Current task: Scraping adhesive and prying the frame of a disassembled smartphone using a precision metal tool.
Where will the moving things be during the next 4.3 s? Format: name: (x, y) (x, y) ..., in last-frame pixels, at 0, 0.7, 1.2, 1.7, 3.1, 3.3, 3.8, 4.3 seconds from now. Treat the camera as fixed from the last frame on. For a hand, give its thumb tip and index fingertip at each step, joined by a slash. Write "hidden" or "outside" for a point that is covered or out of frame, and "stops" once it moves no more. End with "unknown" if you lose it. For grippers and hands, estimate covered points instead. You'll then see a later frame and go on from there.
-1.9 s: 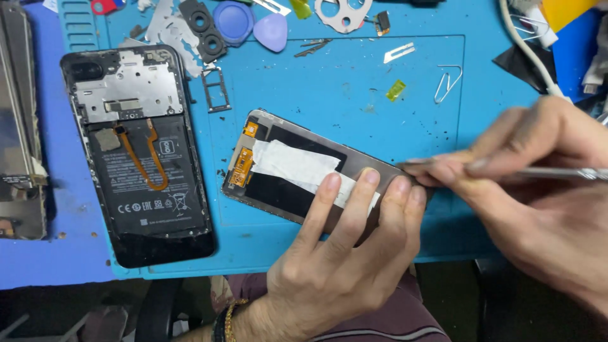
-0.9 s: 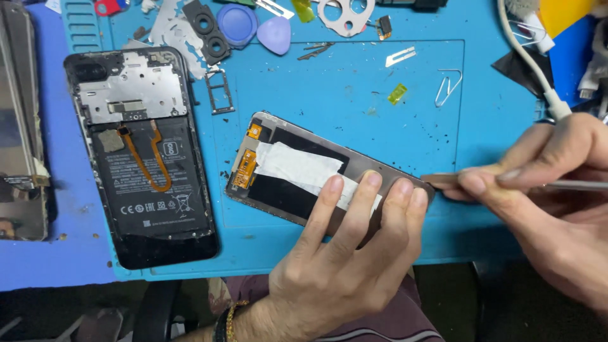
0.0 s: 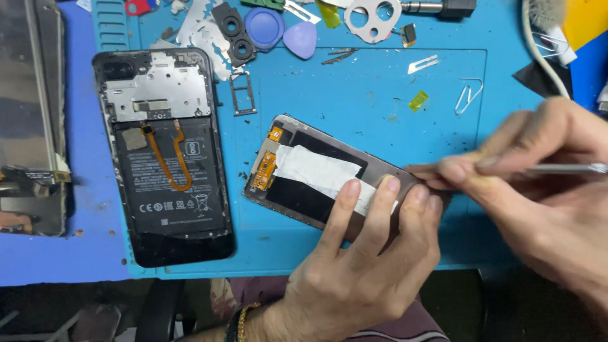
silver precision knife: (532, 169) (530, 164) (519, 170) (507, 157) (512, 151) (501, 149) (503, 146) (514, 149)
left hand: (433, 225)/(434, 204) (433, 215)/(431, 203) (431, 213)/(426, 202) (426, 223)/(430, 199) (437, 213)/(430, 204) (436, 212)/(427, 205) (436, 211)/(427, 206) (427, 241)/(439, 207)
right hand: (443, 162)/(501, 172) (441, 162)/(497, 167) (430, 160)/(489, 175) (431, 163)/(481, 165) (421, 153)/(477, 158) (416, 153)/(473, 157) (416, 150)/(467, 155) (427, 155)/(477, 156)

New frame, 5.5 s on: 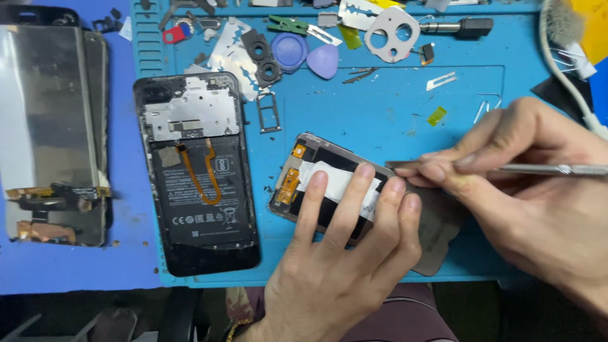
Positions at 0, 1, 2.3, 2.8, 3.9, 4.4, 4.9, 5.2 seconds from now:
silver precision knife: (513, 168) (509, 168) (508, 155) (509, 164) (503, 171) (539, 174) (516, 178) (516, 178)
right hand: (429, 165)/(476, 175) (428, 170)/(478, 173) (432, 160)/(473, 158) (434, 164)/(480, 163) (431, 166)/(473, 172) (449, 165)/(501, 170) (439, 174)/(479, 178) (438, 170)/(481, 180)

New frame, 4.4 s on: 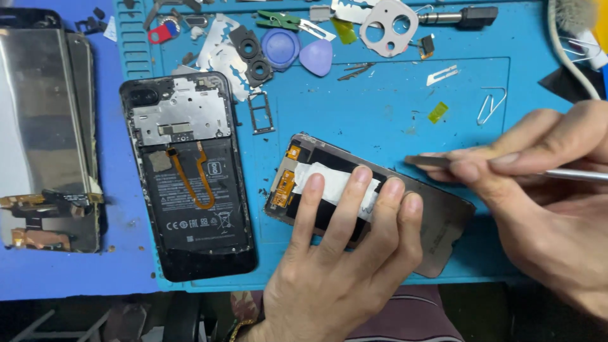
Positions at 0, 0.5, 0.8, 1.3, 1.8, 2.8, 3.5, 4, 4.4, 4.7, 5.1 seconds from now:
silver precision knife: (545, 172) (520, 176) (520, 176) (516, 179) (518, 179) (522, 180) (523, 174) (520, 174) (523, 186) (522, 187) (527, 184)
right hand: (449, 163)/(504, 168) (438, 172)/(480, 177) (437, 168)/(483, 178) (439, 172)/(483, 182) (436, 171)/(479, 181) (435, 170)/(480, 180) (435, 168)/(478, 176) (433, 170)/(475, 176) (436, 177)/(475, 184) (434, 175)/(475, 183) (436, 172)/(475, 183)

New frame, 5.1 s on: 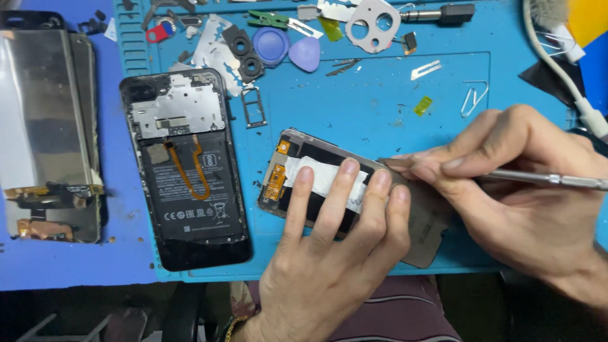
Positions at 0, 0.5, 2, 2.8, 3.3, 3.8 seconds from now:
silver precision knife: (502, 174) (502, 174) (443, 130) (457, 144) (456, 141) (443, 136)
phone display panel with white tape: (356, 196) (355, 198) (342, 194) (361, 191) (362, 194) (362, 201)
left hand: (395, 218)/(400, 195) (394, 218)/(399, 196) (384, 223)/(388, 189) (348, 209)/(352, 164) (350, 212)/(353, 166) (349, 217)/(353, 169)
right hand: (419, 164)/(455, 174) (420, 162)/(462, 176) (393, 131)/(409, 129) (396, 151)/(421, 147) (392, 149)/(423, 145) (377, 133)/(414, 141)

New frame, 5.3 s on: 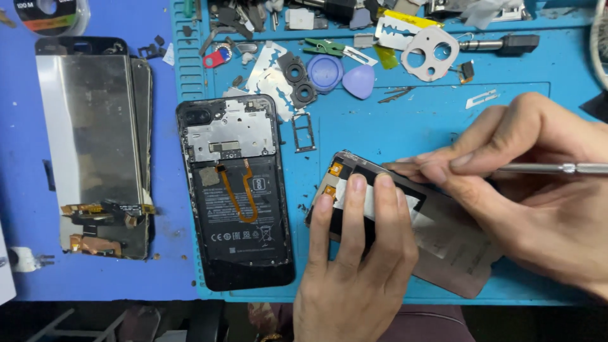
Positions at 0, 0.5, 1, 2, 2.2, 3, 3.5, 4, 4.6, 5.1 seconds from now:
silver precision knife: (509, 167) (516, 164) (508, 168) (506, 168) (491, 163) (525, 174) (515, 172) (501, 166) (531, 165) (507, 174)
right hand: (433, 167)/(475, 175) (433, 166)/(481, 175) (431, 162)/(472, 176) (427, 164)/(474, 175) (423, 161)/(467, 172) (443, 173)/(488, 180) (437, 170)/(480, 177) (425, 164)/(471, 176) (440, 163)/(487, 171) (431, 169)/(474, 181)

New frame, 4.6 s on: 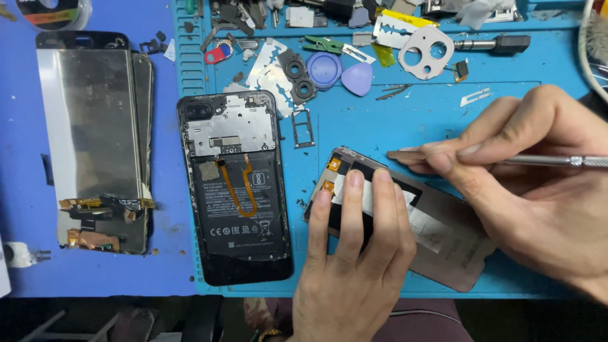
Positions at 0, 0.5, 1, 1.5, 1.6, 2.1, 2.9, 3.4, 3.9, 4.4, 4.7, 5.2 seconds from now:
silver precision knife: (515, 160) (492, 168) (504, 165) (505, 173) (502, 169) (530, 173) (526, 158) (502, 155) (489, 156) (493, 160) (496, 158) (513, 158)
right hand: (430, 158)/(474, 166) (421, 164)/(461, 175) (428, 163)/(469, 172) (423, 164)/(465, 177) (419, 160)/(460, 172) (445, 158)/(496, 167) (429, 155)/(478, 163) (420, 155)/(469, 162) (410, 151)/(454, 161) (418, 156)/(464, 166) (424, 155)/(467, 164) (434, 157)/(485, 164)

